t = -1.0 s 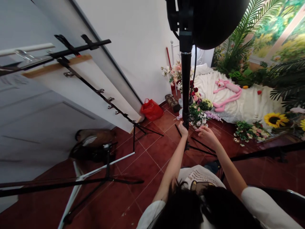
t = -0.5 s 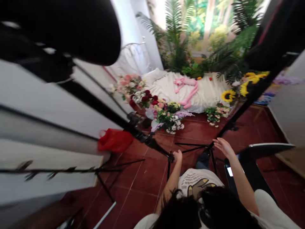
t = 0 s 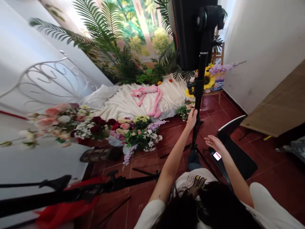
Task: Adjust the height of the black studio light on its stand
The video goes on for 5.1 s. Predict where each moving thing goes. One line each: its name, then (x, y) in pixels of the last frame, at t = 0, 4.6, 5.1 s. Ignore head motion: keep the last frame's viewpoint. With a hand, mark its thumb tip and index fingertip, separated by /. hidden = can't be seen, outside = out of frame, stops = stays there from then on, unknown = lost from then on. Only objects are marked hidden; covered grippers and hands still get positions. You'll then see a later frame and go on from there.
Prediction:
right hand: (206, 136)/(208, 137) (198, 120)/(204, 127) (198, 118)/(203, 126)

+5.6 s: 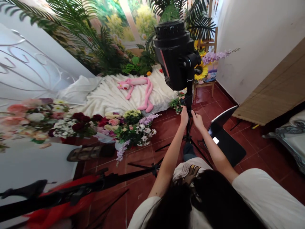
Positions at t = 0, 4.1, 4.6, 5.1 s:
black studio light with round reflector on stand: (71, 193) outside outside outside
black barrel-shaped studio light on stand: (190, 80) (182, 111) stops
right hand: (192, 110)/(195, 119) (62, 213)/(79, 192) unknown

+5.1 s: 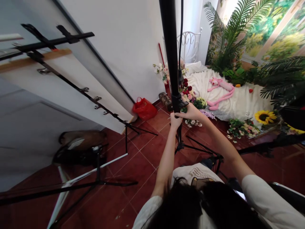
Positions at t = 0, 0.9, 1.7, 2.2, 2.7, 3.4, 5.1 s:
black studio light with round reflector on stand: (173, 70) (173, 70) (174, 71) (174, 73) (175, 75) (191, 116) (191, 116)
black barrel-shaped studio light on stand: (284, 141) (284, 141) (284, 141) (284, 141) (284, 141) (284, 141) outside
left hand: (185, 113)/(180, 117) (185, 114)/(180, 119) (185, 115)/(181, 119) (186, 114)/(181, 119) (185, 113)/(181, 118) (211, 142)/(208, 141) unknown
right hand: (174, 113)/(173, 104) (181, 116)/(181, 114) (179, 112)/(179, 118) (181, 111)/(180, 118) (180, 113)/(181, 118) (247, 154)/(249, 154) (264, 137)/(274, 137)

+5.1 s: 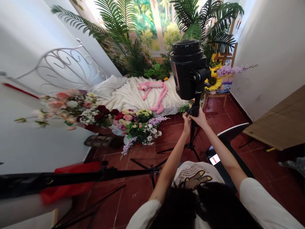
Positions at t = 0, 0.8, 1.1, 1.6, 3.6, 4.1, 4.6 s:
black studio light with round reflector on stand: (67, 179) (67, 179) (67, 179) (67, 179) (67, 179) (67, 179) outside
black barrel-shaped studio light on stand: (198, 90) (203, 64) (202, 67) (200, 74) (201, 80) (202, 87) (202, 87)
right hand: (188, 115)/(194, 110) (185, 90)/(188, 95) (196, 104)/(201, 101) (194, 126)/(204, 129) (197, 121)/(201, 130) (150, 143)/(159, 148) (97, 163)/(113, 165)

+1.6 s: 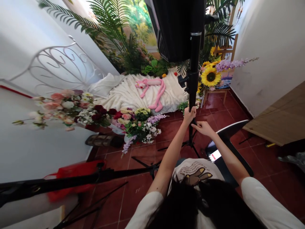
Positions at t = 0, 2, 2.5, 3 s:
black studio light with round reflector on stand: (67, 182) (67, 182) (67, 182) outside
black barrel-shaped studio light on stand: (194, 70) (196, 77) (197, 85) (197, 85)
left hand: (195, 106)/(194, 113) (196, 108)/(195, 112) (129, 169)/(137, 171) unknown
right hand: (190, 125)/(201, 128) (193, 120)/(198, 129) (145, 144)/(155, 148) (92, 165)/(109, 166)

